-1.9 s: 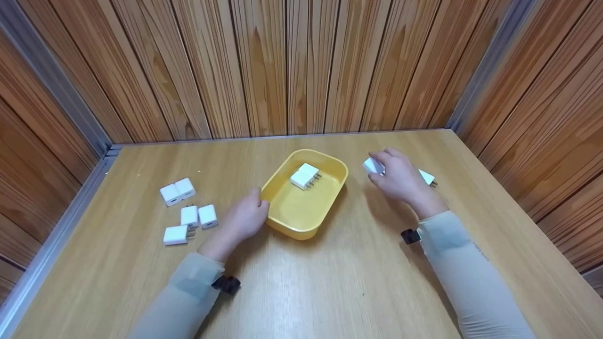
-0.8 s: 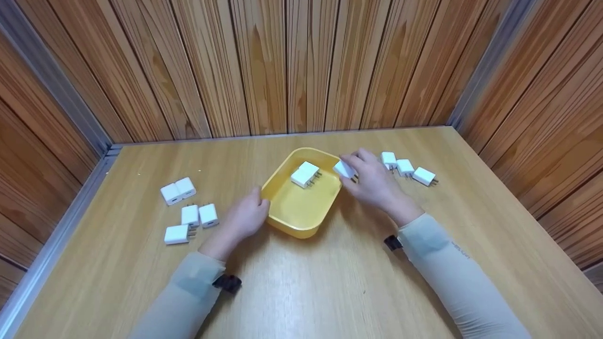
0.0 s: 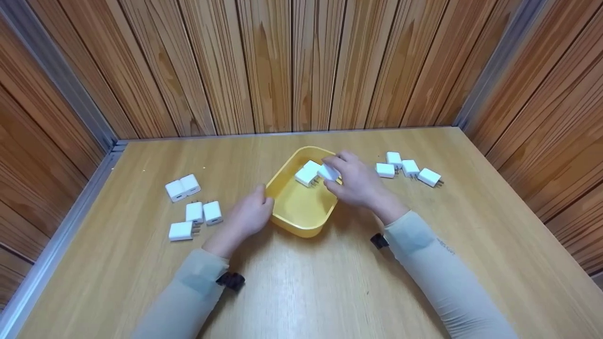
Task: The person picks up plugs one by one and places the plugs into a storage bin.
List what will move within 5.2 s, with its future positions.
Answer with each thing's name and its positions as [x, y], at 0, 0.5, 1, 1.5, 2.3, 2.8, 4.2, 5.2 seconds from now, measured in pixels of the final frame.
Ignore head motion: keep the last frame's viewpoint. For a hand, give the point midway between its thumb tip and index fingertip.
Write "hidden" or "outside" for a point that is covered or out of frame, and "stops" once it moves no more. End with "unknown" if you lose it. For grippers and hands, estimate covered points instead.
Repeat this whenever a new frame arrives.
white USB charger plug: [328, 172] [311, 176] [305, 181] [303, 185] stops
right hand: [327, 172] [311, 175] [306, 182] [304, 186] [302, 192] [304, 191] [312, 172] [361, 146]

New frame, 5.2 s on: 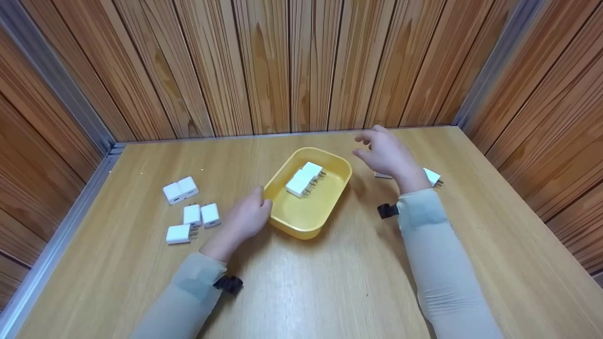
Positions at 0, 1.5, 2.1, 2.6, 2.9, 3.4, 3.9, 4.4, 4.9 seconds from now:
white USB charger plug: [382, 174] [377, 170] [376, 172] [375, 172] [374, 172] [373, 171] [371, 169] [367, 159] [360, 148]
right hand: [359, 147] [380, 168] [379, 169] [378, 170] [377, 169] [376, 170] [373, 169] [370, 159] [362, 146]

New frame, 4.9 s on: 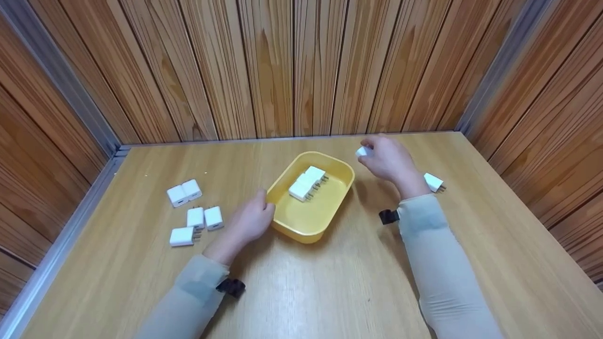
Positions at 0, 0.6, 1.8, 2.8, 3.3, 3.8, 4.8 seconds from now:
white USB charger plug: [363, 153] [327, 163] [301, 193] [296, 206] [297, 209] [295, 205] [290, 200]
right hand: [364, 151] [326, 161] [299, 195] [295, 209] [306, 210] [304, 210] [298, 207]

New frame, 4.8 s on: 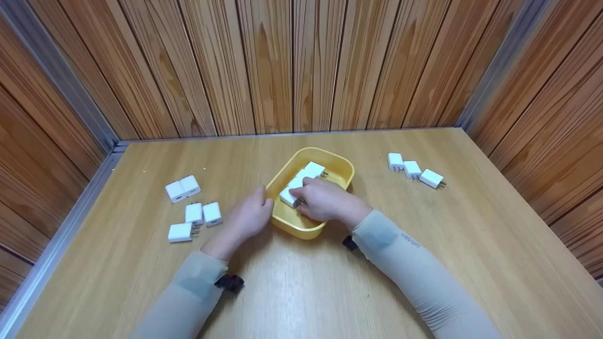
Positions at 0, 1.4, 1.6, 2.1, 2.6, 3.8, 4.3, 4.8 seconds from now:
right hand: [297, 203] [322, 164] [334, 156] [353, 150] [372, 149] [389, 159] stops

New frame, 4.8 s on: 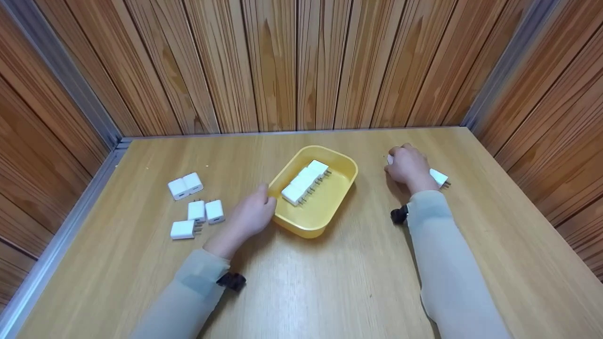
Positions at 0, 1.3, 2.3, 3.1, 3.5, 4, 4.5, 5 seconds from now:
white USB charger plug: [391, 159] [387, 160] [365, 143] [353, 145] [346, 148] [336, 155] [321, 167] [301, 186]
right hand: [392, 161] [389, 161] [365, 142] [352, 145] [344, 148] [334, 155] [319, 168] [300, 188]

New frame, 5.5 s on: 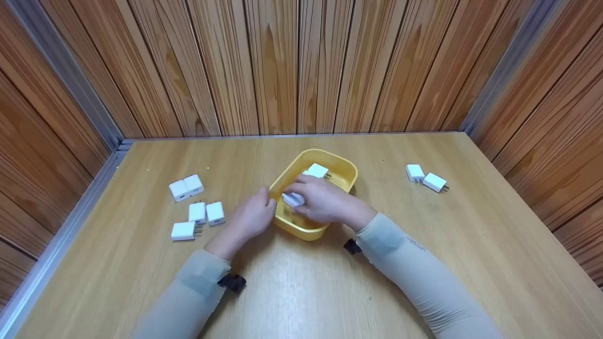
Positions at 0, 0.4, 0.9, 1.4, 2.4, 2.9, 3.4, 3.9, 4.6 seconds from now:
white USB charger plug: [293, 199] [289, 206] [287, 209] [288, 213] [286, 208] stops
right hand: [292, 203] [288, 209] [286, 211] [285, 212] [290, 211] [291, 211] [290, 206] [312, 174] [353, 147]

